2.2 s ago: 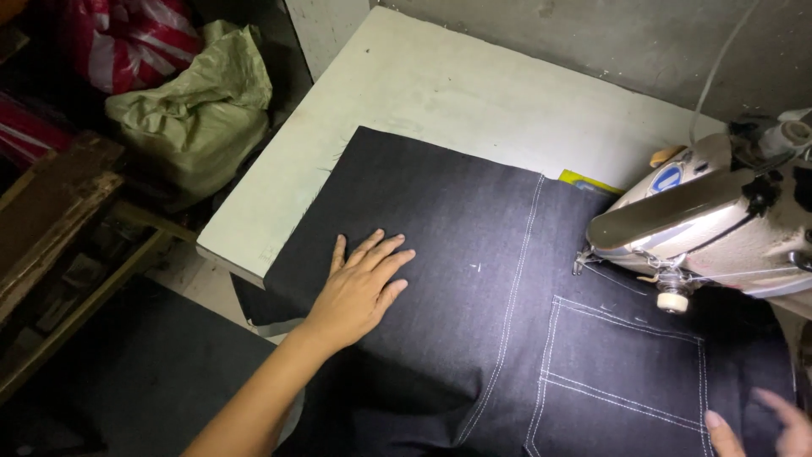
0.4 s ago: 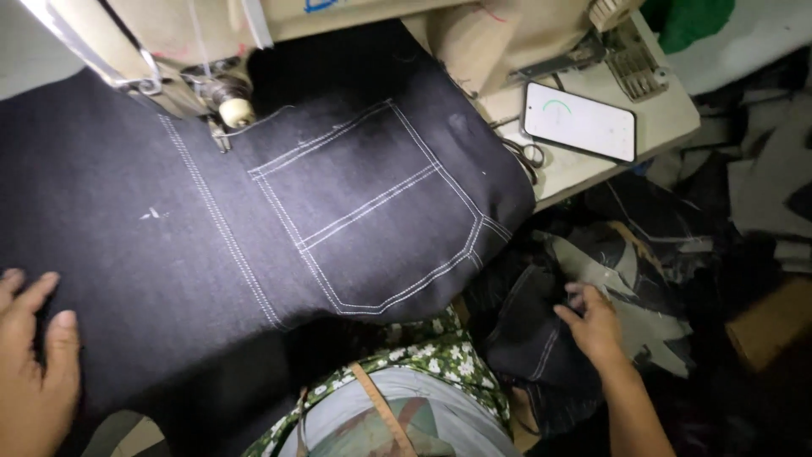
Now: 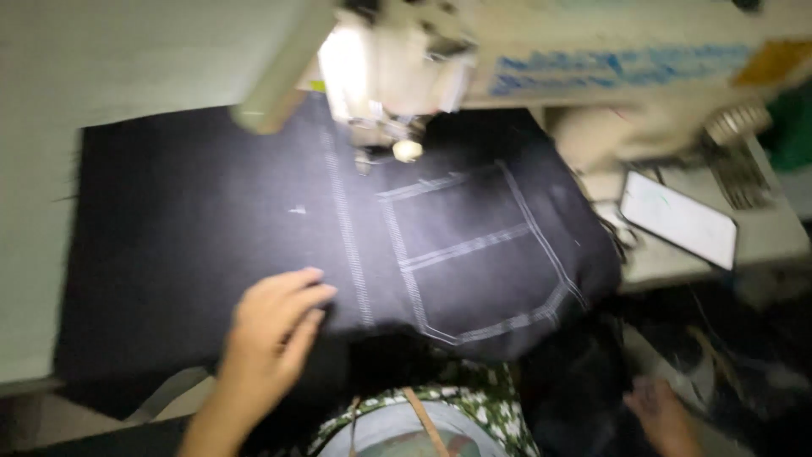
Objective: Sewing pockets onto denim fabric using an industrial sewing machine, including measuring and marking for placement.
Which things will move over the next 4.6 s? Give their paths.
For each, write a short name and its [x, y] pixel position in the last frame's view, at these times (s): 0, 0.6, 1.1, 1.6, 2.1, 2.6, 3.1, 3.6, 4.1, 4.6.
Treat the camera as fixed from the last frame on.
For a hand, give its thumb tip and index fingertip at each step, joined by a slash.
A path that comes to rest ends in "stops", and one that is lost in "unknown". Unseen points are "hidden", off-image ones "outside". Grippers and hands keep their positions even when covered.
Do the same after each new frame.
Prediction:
large dark denim garment panel: [336, 241] [336, 241] [336, 241] [336, 241] [336, 241] [351, 215] [399, 225] [390, 225] stops
denim pocket piece: [577, 394] [500, 411] [238, 360] [231, 313] [229, 301] [224, 301] [267, 296] [273, 292] [261, 292] [263, 296]
left hand: [314, 314]/[330, 295] [411, 417]/[471, 363] [159, 352]/[147, 312] [151, 262]/[135, 229] [153, 244]/[131, 210] [292, 248]/[280, 199] [338, 245]/[324, 197] [326, 209]/[324, 208] [317, 201]/[312, 191] [316, 201]/[301, 169]
right hand: [629, 400]/[638, 385] [563, 444]/[549, 441] [333, 335]/[325, 327] [301, 298]/[291, 275] [292, 289]/[286, 264] [503, 210]/[511, 173] [533, 206]/[535, 188] [349, 220]/[347, 211] [312, 215]/[338, 189] [335, 281]/[352, 259]

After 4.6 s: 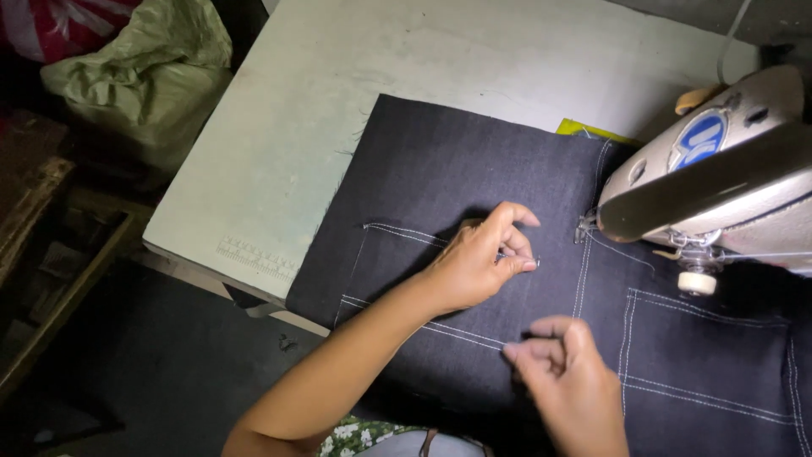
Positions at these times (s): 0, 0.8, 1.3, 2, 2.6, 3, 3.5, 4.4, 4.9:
large dark denim garment panel: [565, 298] [565, 298] [565, 298] [565, 298] [565, 298] [565, 298] [565, 298] [574, 280] [608, 284]
denim pocket piece: [434, 328] [441, 331] [445, 328] [444, 328] [444, 331] [442, 329] [439, 317] [443, 305] [486, 280]
left hand: [530, 265]/[533, 227] [533, 267]/[535, 234] [536, 265]/[536, 234] [537, 267]/[535, 237] [539, 357]/[545, 292] [541, 357]/[545, 294] [536, 353]/[541, 288] [542, 340]/[547, 278] [581, 312]/[589, 251]
right hand: [509, 351]/[532, 335] [517, 377]/[515, 351] [520, 374]/[517, 349] [522, 372]/[517, 350] [599, 383]/[594, 364] [762, 391]/[785, 381] [611, 287]/[578, 243] unknown

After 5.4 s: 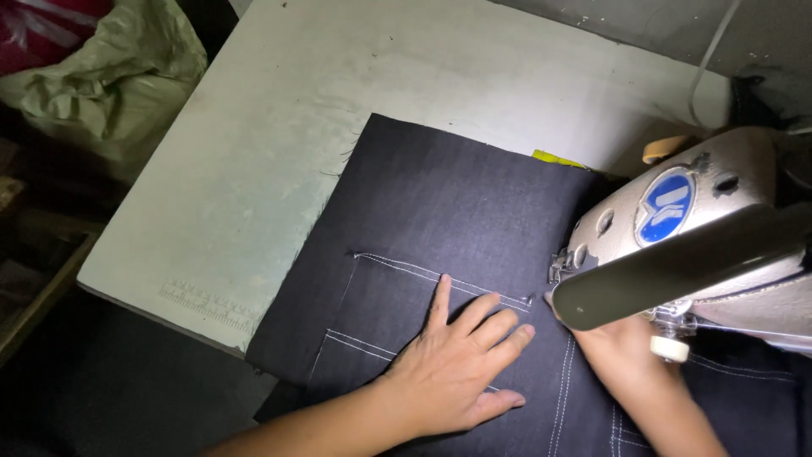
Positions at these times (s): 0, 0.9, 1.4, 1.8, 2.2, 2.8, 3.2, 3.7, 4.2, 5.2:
large dark denim garment panel: [552, 336] [554, 343] [559, 340] [571, 348] [568, 346] [568, 346] [568, 346] [561, 340] [569, 344] [575, 337]
denim pocket piece: [419, 362] [420, 364] [421, 362] [422, 357] [419, 361] [420, 360] [415, 356] [425, 356] [429, 352] [445, 332]
left hand: [521, 404]/[528, 331] [522, 404]/[528, 329] [528, 404]/[532, 326] [532, 390]/[540, 321] [519, 365]/[540, 319] [523, 355]/[540, 316] [522, 357]/[541, 319] [520, 372]/[538, 321] [524, 374]/[543, 327] [536, 343]/[552, 302]
right hand: [651, 281]/[631, 266] [667, 320]/[701, 351] [745, 417]/[776, 389] [513, 430]/[513, 415] [494, 425]/[504, 382] [500, 414]/[508, 377] [500, 416]/[503, 377] [758, 409]/[785, 382] [732, 375]/[764, 354] [767, 304]/[774, 305]

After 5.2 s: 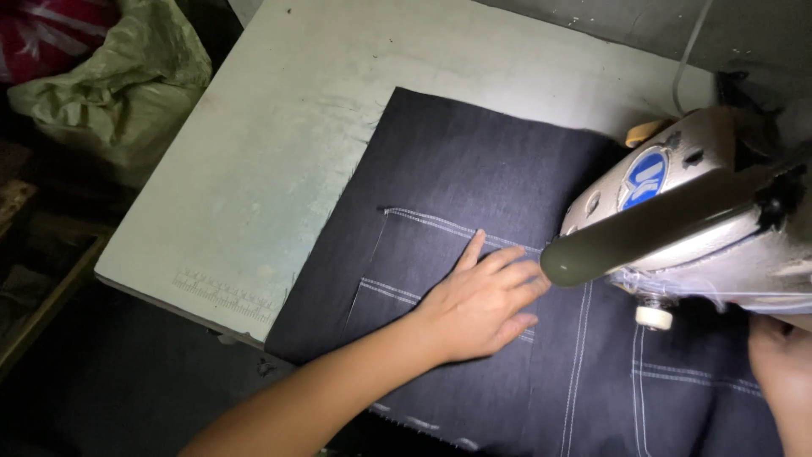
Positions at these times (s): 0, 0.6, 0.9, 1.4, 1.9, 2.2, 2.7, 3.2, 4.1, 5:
large dark denim garment panel: [571, 317] [546, 311] stops
metal scissors: hidden hidden hidden hidden hidden hidden hidden hidden [806, 413] [607, 361]
white sewing thread: hidden hidden hidden [697, 357] [596, 321] [632, 287] [539, 257] [617, 356] [527, 315] [550, 309]
left hand: [533, 321]/[548, 283] [560, 284]/[558, 271] [782, 390]/[783, 303] [677, 395]/[655, 384] [544, 347]/[561, 346] [611, 300]/[601, 312] [529, 261]/[522, 256] [595, 363]/[607, 363] [513, 362]/[514, 358] [533, 356]/[515, 368]
right hand: [756, 286]/[762, 287] [630, 377]/[640, 347] [599, 419]/[605, 389] outside/[644, 425] [540, 403]/[506, 380] [562, 379]/[531, 358] [598, 280]/[603, 248] outside/[745, 446] [781, 422]/[811, 417] [600, 380]/[605, 373]

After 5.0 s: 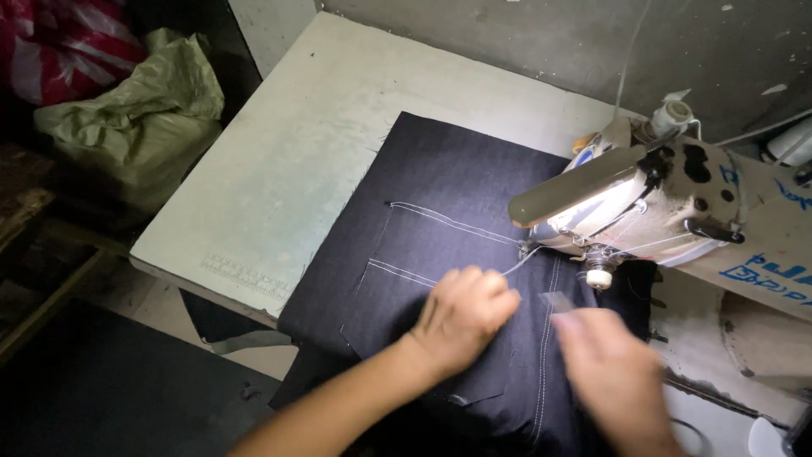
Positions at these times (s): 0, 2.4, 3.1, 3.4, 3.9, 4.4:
large dark denim garment panel: [520, 317] [520, 317] [520, 317] [520, 317] [520, 317] [531, 292]
metal scissors: [568, 320] [679, 357] stops
white sewing thread: [520, 264] [530, 241] [531, 244] [530, 247] [519, 235] hidden
left hand: [508, 302]/[495, 312] [510, 243]/[510, 248] [513, 236]/[518, 249] [516, 238]/[518, 249] [500, 215]/[508, 222] [503, 275]/[515, 258]
right hand: [562, 327]/[566, 326] [756, 405]/[728, 379] [543, 251]/[539, 254] [528, 251]/[526, 252] [621, 243]/[615, 227] [589, 361]/[621, 335]

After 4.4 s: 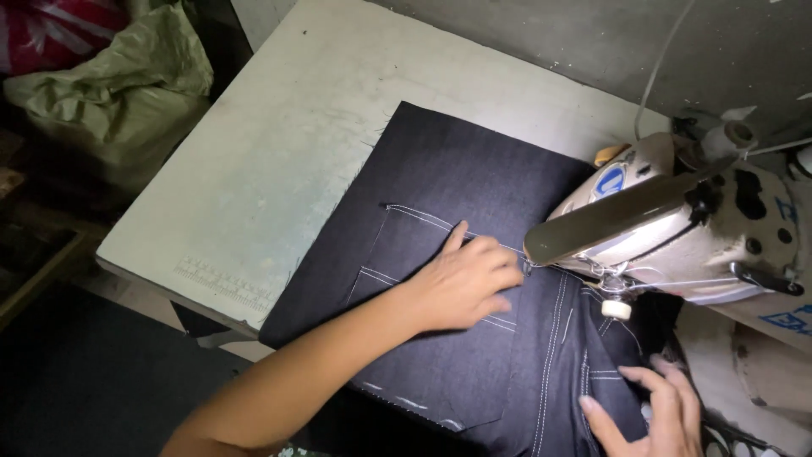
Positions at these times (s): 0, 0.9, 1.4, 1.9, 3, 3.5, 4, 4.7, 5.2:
large dark denim garment panel: [533, 311] [534, 305] [534, 305] [536, 316] [523, 312] [537, 330] [547, 323] [538, 328] [538, 328]
denim pocket piece: [438, 307] [439, 306] [439, 306] [431, 327] [439, 301] [437, 310] stops
left hand: [504, 300]/[519, 281] [509, 256]/[511, 255] [513, 290]/[516, 279] [505, 368]/[524, 316] [462, 374]/[482, 361] [384, 384]/[401, 388] [374, 377]/[396, 388] [473, 348]/[491, 342] [409, 324]/[413, 326]
right hand: [594, 398]/[631, 373] [563, 281]/[568, 278] [631, 339]/[660, 322] [617, 430]/[606, 384] [625, 375]/[612, 343] [677, 425]/[673, 393] [642, 418]/[640, 382] [500, 382]/[519, 365] [497, 397]/[495, 377]

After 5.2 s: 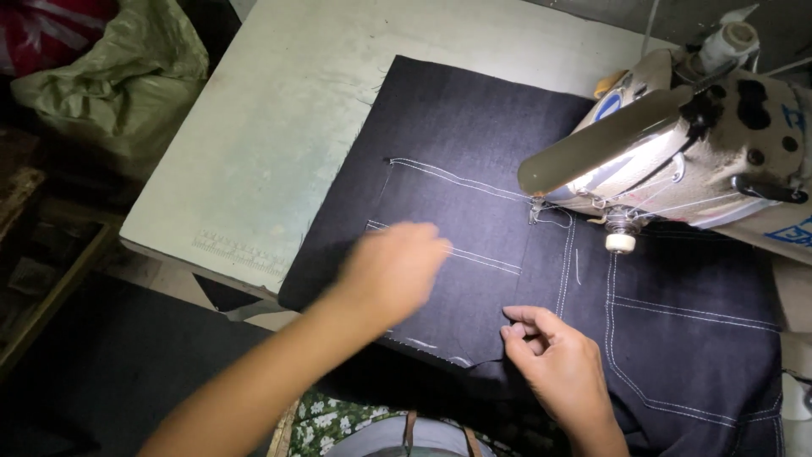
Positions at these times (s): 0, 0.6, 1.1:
left hand: [417, 272]/[422, 273] [498, 315]/[522, 292] [492, 311]/[518, 293]
right hand: [507, 334]/[505, 316] [709, 408]/outside [702, 392]/[768, 364]

